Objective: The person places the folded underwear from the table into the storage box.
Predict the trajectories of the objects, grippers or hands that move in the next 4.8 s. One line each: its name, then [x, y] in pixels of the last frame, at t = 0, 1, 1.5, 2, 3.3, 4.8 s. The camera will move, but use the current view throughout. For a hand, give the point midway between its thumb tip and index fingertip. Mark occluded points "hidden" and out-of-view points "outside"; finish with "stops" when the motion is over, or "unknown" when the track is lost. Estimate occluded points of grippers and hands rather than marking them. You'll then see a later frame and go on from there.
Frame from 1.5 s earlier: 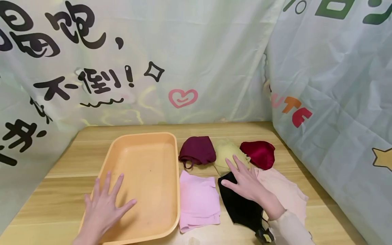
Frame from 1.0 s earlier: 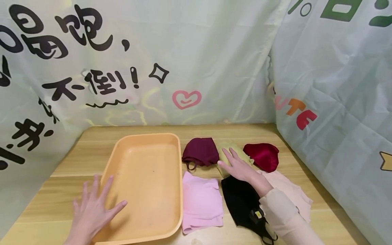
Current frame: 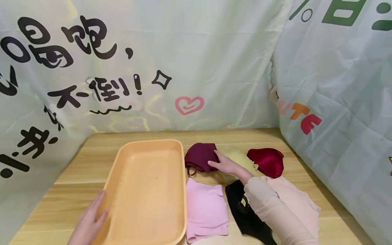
plum folded bra: [202, 157] [202, 157] [205, 141] [192, 142] [164, 166] [163, 167]
right hand: [215, 156] [214, 151] [222, 137] [209, 139] [174, 162] [195, 160]

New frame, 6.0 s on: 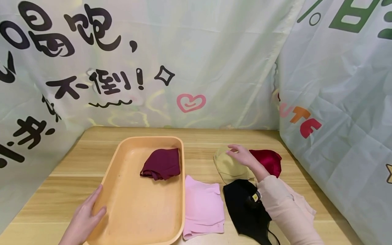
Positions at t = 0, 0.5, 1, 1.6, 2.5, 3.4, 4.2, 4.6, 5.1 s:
yellow folded bra: [232, 165] [232, 165] [231, 165] [231, 166] [233, 158] [224, 148] [201, 157] [186, 168] [170, 195]
right hand: [231, 149] [234, 157] [238, 161] [241, 162] [238, 151] [232, 144] [209, 154] [193, 166] [173, 193]

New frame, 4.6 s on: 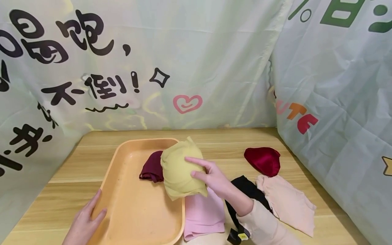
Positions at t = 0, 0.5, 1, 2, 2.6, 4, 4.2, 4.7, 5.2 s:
yellow folded bra: [183, 169] [167, 197] [160, 211] [150, 216] stops
right hand: [190, 166] [171, 194] [158, 209] [165, 208] [168, 205] [193, 187] [194, 189] [200, 192] [202, 196]

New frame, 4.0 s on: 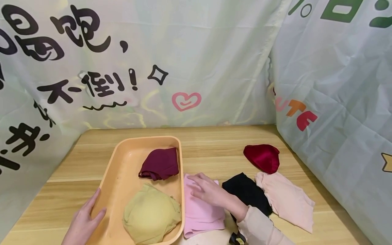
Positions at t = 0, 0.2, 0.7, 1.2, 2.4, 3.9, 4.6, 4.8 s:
lilac-pink folded bra: [203, 207] [203, 207] [203, 207] [205, 207] [207, 203] [209, 179] [202, 185] [196, 185]
right hand: [192, 186] [193, 187] [200, 190] [202, 194] [202, 184] [218, 165] [211, 167] [206, 168]

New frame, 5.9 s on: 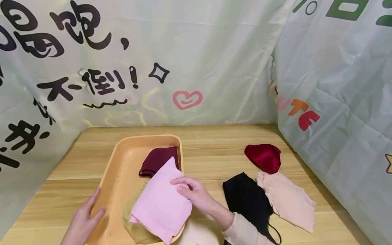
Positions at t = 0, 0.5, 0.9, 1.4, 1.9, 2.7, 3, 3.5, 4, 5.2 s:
lilac-pink folded bra: [162, 202] [161, 206] [157, 207] [156, 207] [154, 208] stops
right hand: [176, 186] [172, 191] [166, 199] [164, 208] [164, 204] [166, 202] [168, 201] [170, 204] [175, 200] [207, 187]

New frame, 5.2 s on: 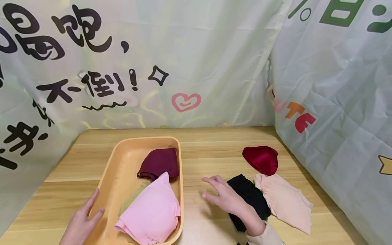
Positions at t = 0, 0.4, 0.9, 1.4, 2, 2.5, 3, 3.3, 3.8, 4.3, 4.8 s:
black folded bra: [247, 201] [247, 201] [247, 201] [247, 201] [241, 206] [237, 207] [232, 206] [230, 203] [220, 195] [215, 183] [213, 179]
right hand: [205, 188] [220, 188] [232, 190] [243, 200] [238, 193] [234, 192] [234, 191] [232, 188] [224, 176] [224, 173] [224, 166]

